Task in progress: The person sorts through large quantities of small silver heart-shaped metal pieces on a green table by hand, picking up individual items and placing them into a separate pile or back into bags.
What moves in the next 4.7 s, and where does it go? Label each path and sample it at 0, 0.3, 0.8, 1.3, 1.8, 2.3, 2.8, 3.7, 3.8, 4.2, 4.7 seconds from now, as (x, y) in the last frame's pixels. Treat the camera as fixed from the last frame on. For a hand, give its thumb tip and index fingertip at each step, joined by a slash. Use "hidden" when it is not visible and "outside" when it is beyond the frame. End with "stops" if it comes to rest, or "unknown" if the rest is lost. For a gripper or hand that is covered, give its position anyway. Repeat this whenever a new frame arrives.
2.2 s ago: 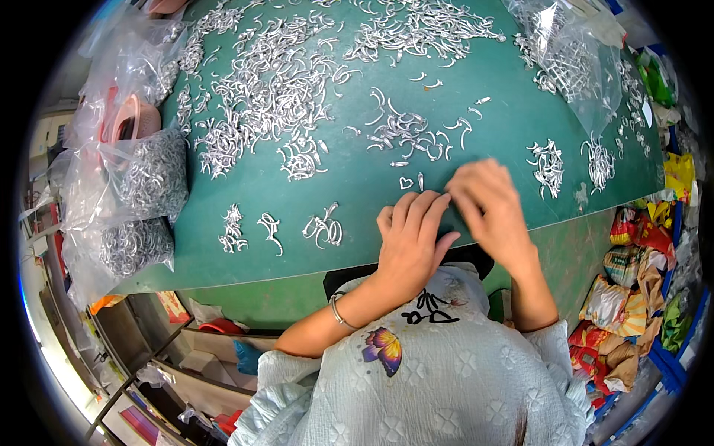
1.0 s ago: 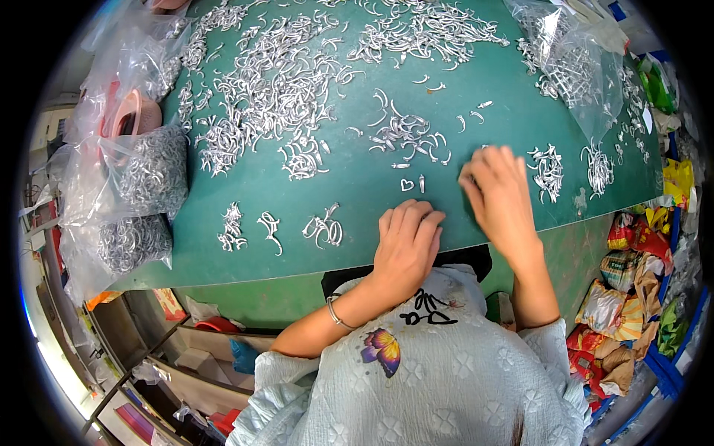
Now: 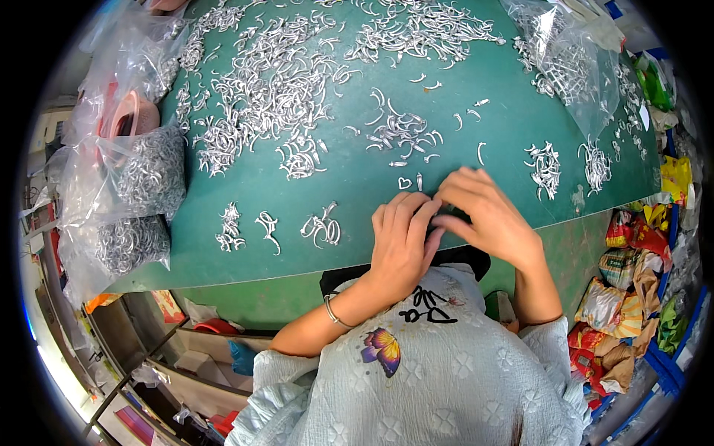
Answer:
left hand: (435, 228)/(441, 205) (437, 232)/(446, 212) (443, 228)/(451, 206) (438, 230)/(445, 216) (439, 226)/(441, 198) (436, 229)/(438, 208) (436, 228)/(440, 213) (377, 244)/(376, 214) (375, 264)/(376, 242) (388, 251)/(415, 249) (402, 248)/(430, 250)
right hand: (444, 212)/(447, 200) (462, 128)/(463, 119) (446, 146)/(442, 131) (441, 140)/(445, 133) (444, 176)/(449, 169) (449, 204)/(451, 198) (441, 196)/(445, 193) (439, 220)/(440, 188) (433, 230)/(433, 194) (418, 251)/(418, 204) (423, 231)/(424, 220)

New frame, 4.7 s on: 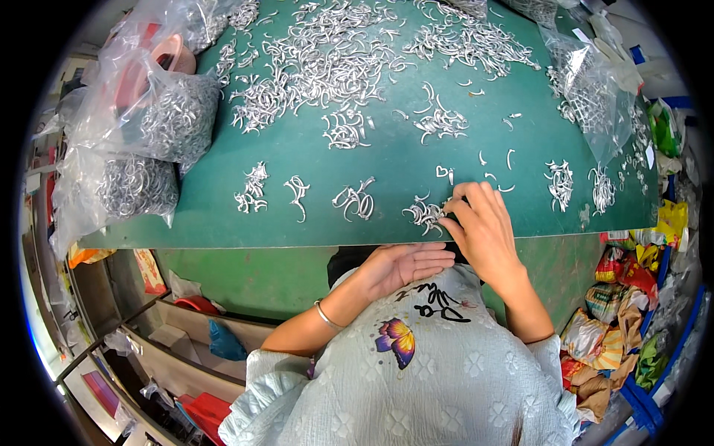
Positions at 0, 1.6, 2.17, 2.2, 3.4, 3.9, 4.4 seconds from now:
left hand: (421, 238)/(444, 246) (428, 239)/(449, 243) (429, 239)/(451, 239) (428, 239)/(451, 239) (424, 237)/(447, 239) (427, 237)/(449, 240) (488, 262)/(504, 247)
right hand: (445, 223)/(450, 212) outside (466, 209)/(456, 177) (460, 214)/(451, 180) (560, 185)/(566, 185) (573, 189)/(577, 181) (560, 185)/(564, 180)

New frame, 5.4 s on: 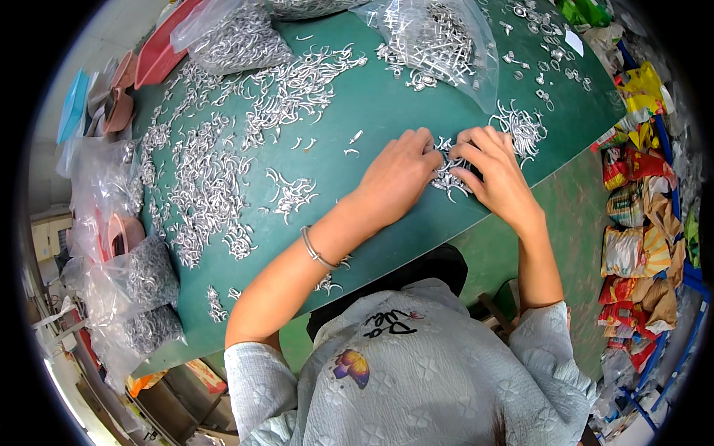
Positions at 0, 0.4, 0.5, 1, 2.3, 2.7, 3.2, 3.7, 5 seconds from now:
small heap of short silver pieces: (448, 172) (451, 172) (449, 171) (449, 170) (453, 176) (453, 176) (453, 176) (449, 176) (434, 173)
left hand: (430, 176)/(433, 166) (429, 164)/(430, 156) (416, 151)/(418, 139) (432, 157)/(424, 146) (427, 140)/(429, 133) (471, 110)/(471, 108) (489, 115)/(490, 109) (426, 155)/(455, 144) (343, 315)/(351, 300)
right hand: (457, 171)/(457, 158) (459, 167)/(459, 158) (454, 165)/(457, 156) (453, 171)/(463, 163) (487, 146)/(482, 152) (497, 137)/(502, 134) (510, 133)/(514, 133) (457, 195)/(462, 190) (337, 289)/(323, 250)

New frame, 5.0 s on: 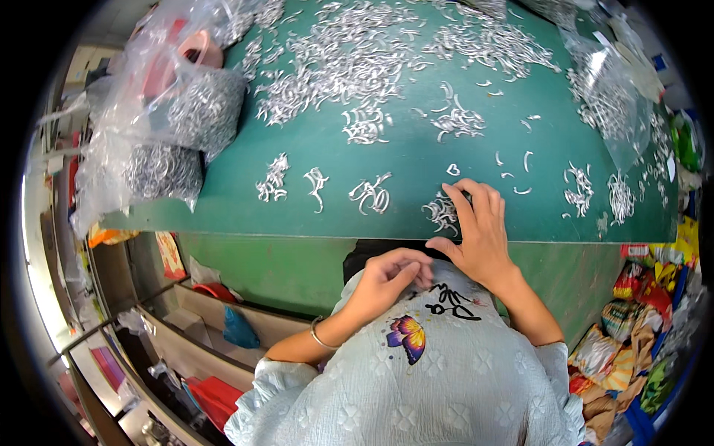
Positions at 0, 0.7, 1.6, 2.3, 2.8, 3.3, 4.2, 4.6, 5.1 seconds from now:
bunch of small silver metal pieces: (442, 212) (413, 248) (421, 259) hidden hidden hidden hidden hidden hidden
small pile of curved silver pieces: (365, 124) (365, 124) (365, 124) (365, 124) (365, 124) (428, 138) (437, 129) (435, 135) (495, 144)
loose cluster of mixed silver pieces: (459, 120) (459, 120) (459, 120) (459, 120) (459, 120) (459, 120) (459, 120) (451, 124) (501, 141)
cluster of long silver hooks: (371, 194) (371, 194) (371, 194) (371, 194) (371, 194) (371, 194) (328, 187) (332, 186) (333, 185)
left hand: (412, 262)/(427, 252) (418, 212)/(445, 216) (438, 239)/(442, 259) (251, 157)/(268, 154) (288, 171)/(283, 151) (270, 182)/(278, 160) (322, 217)/(310, 202) (334, 206)/(326, 178) (347, 200)/(339, 170)
right hand: (430, 233)/(445, 188) (418, 253)/(412, 235) (582, 190)/(587, 188) (467, 209)/(466, 205) (399, 170)/(386, 141) (432, 182)/(417, 151) (344, 207)/(323, 159) (441, 178)/(440, 127) (511, 136)/(508, 125)

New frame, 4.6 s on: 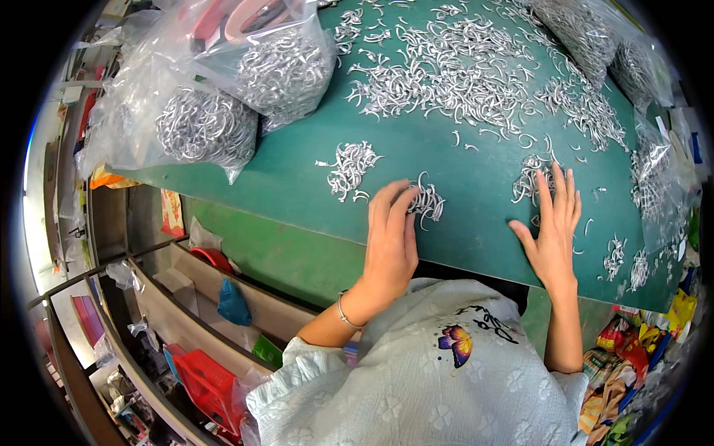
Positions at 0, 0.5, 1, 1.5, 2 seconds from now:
small pile of curved silver pieces: (531, 182) (570, 203) (547, 195) (568, 205) (562, 202)
loose cluster of mixed silver pieces: (543, 174) (572, 200) (562, 191) (579, 200) (583, 195)
left hand: (414, 219)/(420, 189) (432, 217)/(440, 187) (403, 229)/(398, 217) (407, 218)/(407, 205) (497, 209)/(509, 180)
right hand: (515, 218)/(533, 173) (581, 199)/(581, 188) (537, 204)/(541, 189) (576, 214)/(579, 205) (538, 213)/(543, 190)

